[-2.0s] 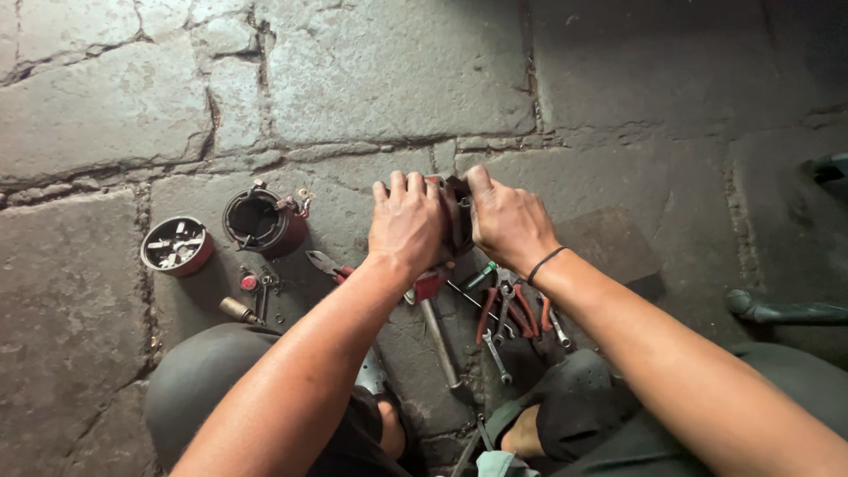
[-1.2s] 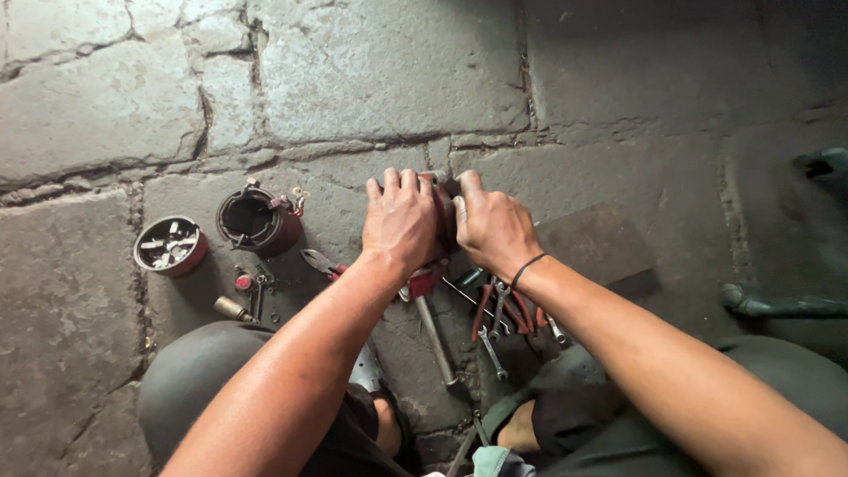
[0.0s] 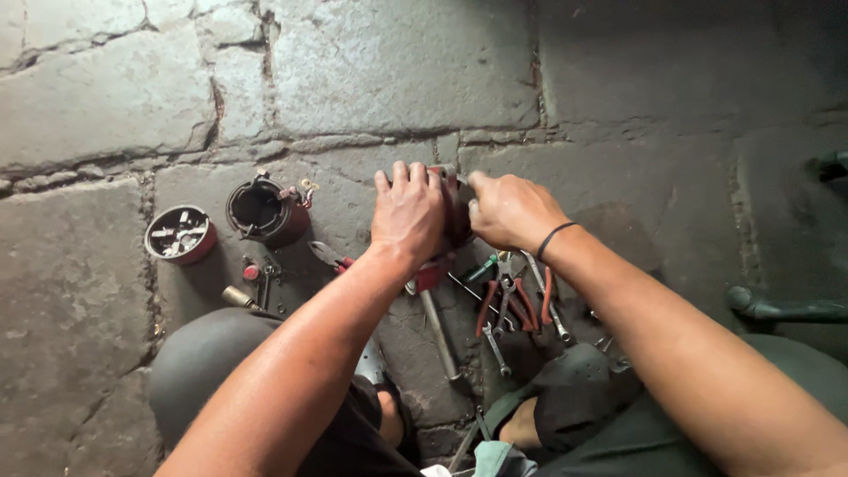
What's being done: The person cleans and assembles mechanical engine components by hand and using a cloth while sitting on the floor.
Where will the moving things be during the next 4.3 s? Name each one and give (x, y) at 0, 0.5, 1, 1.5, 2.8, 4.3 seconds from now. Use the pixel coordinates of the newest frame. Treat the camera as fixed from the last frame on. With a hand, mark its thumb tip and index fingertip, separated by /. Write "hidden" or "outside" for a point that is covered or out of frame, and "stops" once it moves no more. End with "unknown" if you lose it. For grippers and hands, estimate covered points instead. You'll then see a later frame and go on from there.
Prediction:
small flat metal scraper blade: (462, 180) (466, 199) (465, 196) (469, 185) (467, 192) (489, 165)
left hand: (435, 201)/(429, 172) (434, 203)/(427, 175) (433, 198)/(428, 172) (436, 199)/(430, 176) (432, 203)/(426, 176) (445, 209)/(451, 184)
right hand: (471, 197)/(482, 181) (464, 200)/(483, 185) (462, 197)/(482, 188) (464, 185)/(487, 174) (460, 191)/(484, 177) (504, 172)/(506, 155)

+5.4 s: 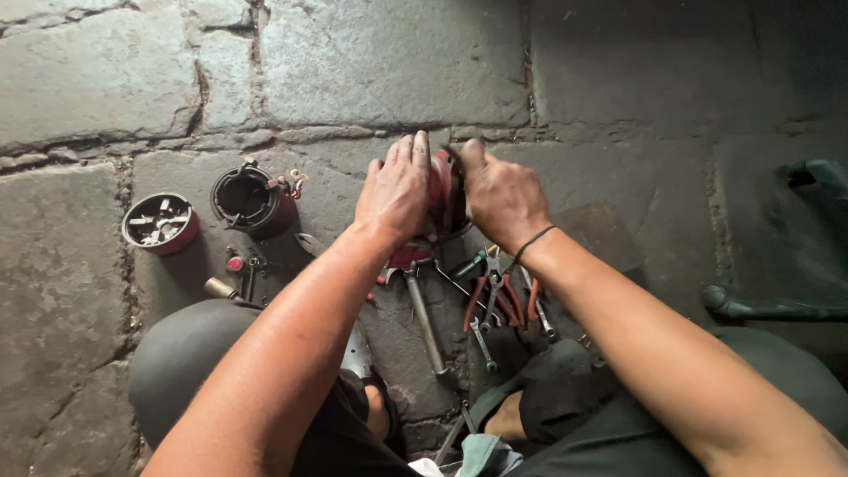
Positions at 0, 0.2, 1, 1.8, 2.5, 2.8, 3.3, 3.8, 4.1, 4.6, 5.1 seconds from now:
small flat metal scraper blade: (454, 155) (496, 168) (466, 155) (474, 152) (465, 184) (458, 179) (451, 180) (449, 170) (449, 173) (466, 163) (457, 174)
left hand: (426, 207)/(418, 128) (422, 218)/(415, 130) (425, 183)/(418, 126) (428, 234)/(424, 122) (429, 202)/(436, 131) (431, 226)/(434, 136) (430, 208)/(429, 135) (434, 184)/(429, 131) (438, 183)/(429, 131) (436, 192)/(430, 135) (438, 183)/(430, 133)
right hand: (478, 171)/(475, 159) (508, 175)/(504, 161) (487, 172)/(482, 162) (465, 171)/(479, 151) (457, 187)/(471, 171) (452, 178)/(471, 162) (443, 183)/(466, 170) (438, 170)/(462, 163) (442, 174)/(464, 167) (461, 161)/(479, 162) (447, 175)/(470, 167)

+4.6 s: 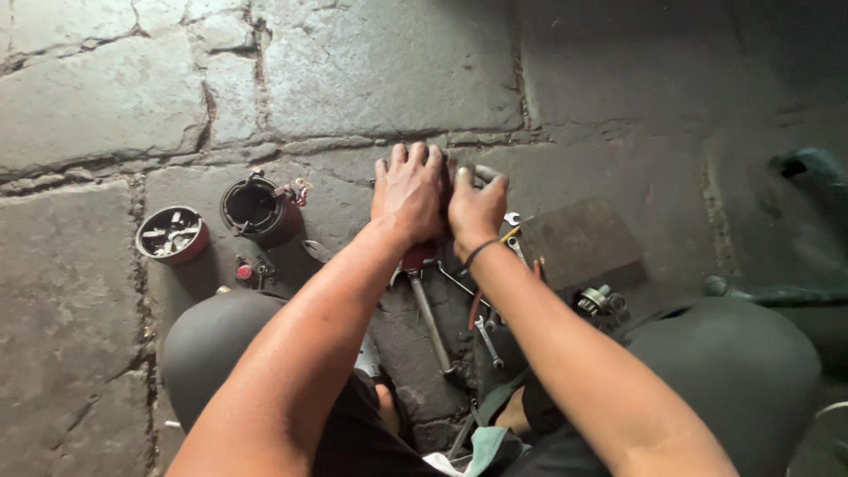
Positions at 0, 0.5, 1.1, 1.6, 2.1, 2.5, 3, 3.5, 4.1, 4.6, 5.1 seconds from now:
small flat metal scraper blade: (466, 174) (459, 183) (476, 177) (461, 179) (461, 177) (478, 165) (459, 155) (479, 155) (484, 163) (529, 116) (599, 81)
left hand: (439, 200)/(432, 148) (441, 192)/(432, 146) (438, 206)/(432, 147) (443, 185)/(433, 142) (441, 198)/(432, 144) (441, 221)/(433, 147) (445, 234)/(437, 146) (447, 245)/(431, 141) (451, 244)/(426, 134) (440, 234)/(407, 137) (452, 209)/(404, 131)
right hand: (462, 172)/(478, 173) (449, 184)/(470, 177) (463, 169)/(480, 172) (450, 177)/(473, 170) (456, 175)/(472, 171) (472, 169)/(483, 158) (471, 158)/(472, 148) (482, 155)/(484, 149) (497, 170)/(488, 158) (533, 119)/(544, 120) (603, 82)/(615, 92)

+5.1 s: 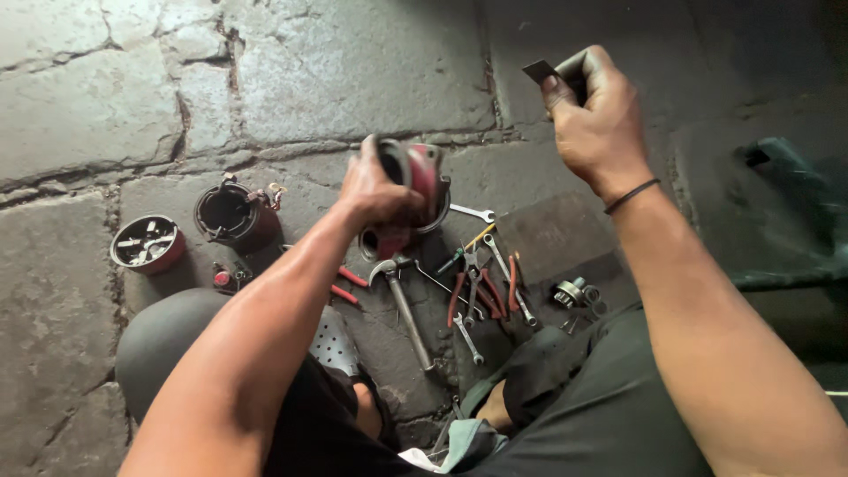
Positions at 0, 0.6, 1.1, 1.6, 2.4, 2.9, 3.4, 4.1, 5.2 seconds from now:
small flat metal scraper blade: (543, 76) (522, 82) (460, 177) (447, 192) (442, 185) (448, 196) (455, 201) (435, 176) (424, 220)
left hand: (420, 205)/(371, 133) (425, 231)/(410, 136) (417, 232)/(361, 178) (414, 226)/(377, 171) (412, 229)/(375, 169) (412, 234)/(381, 169) (411, 235)/(382, 169) (411, 232)/(383, 170) (413, 224)/(385, 172)
right hand: (547, 76)/(558, 85) (528, 84)/(544, 89) (469, 188)/(478, 170) (450, 205)/(450, 188) (439, 192)/(444, 184) (447, 197)/(453, 192) (448, 199)/(453, 189) (435, 178)/(433, 165) (431, 226)/(428, 210)

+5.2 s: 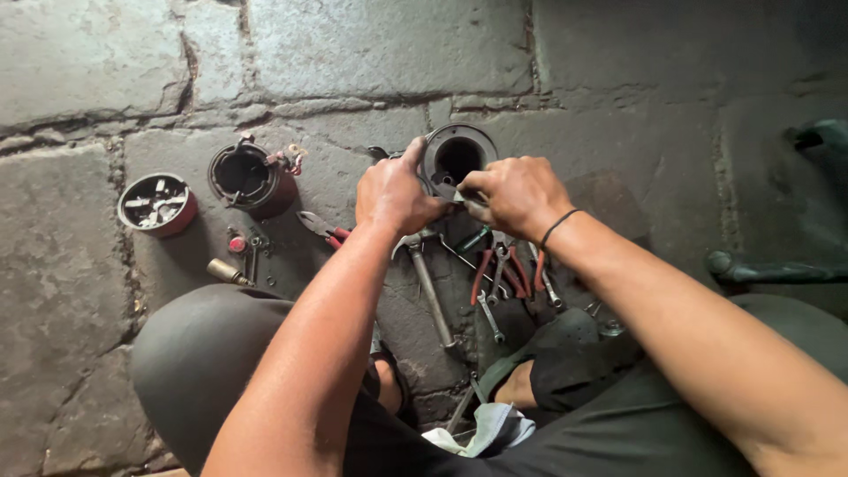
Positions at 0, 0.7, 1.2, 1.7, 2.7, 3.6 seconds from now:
small flat metal scraper blade: (465, 200) (454, 198) (443, 186) (434, 173) (455, 136) (487, 137)
left hand: (454, 204)/(423, 141) (445, 204)/(423, 142) (438, 191)/(421, 140) (433, 186)/(419, 156) (448, 196)/(423, 170) (452, 204)/(420, 166)
right hand: (474, 207)/(470, 188) (457, 204)/(455, 187) (442, 181)/(440, 169) (434, 168)/(439, 165) (454, 134)/(465, 127) (500, 138)/(509, 128)

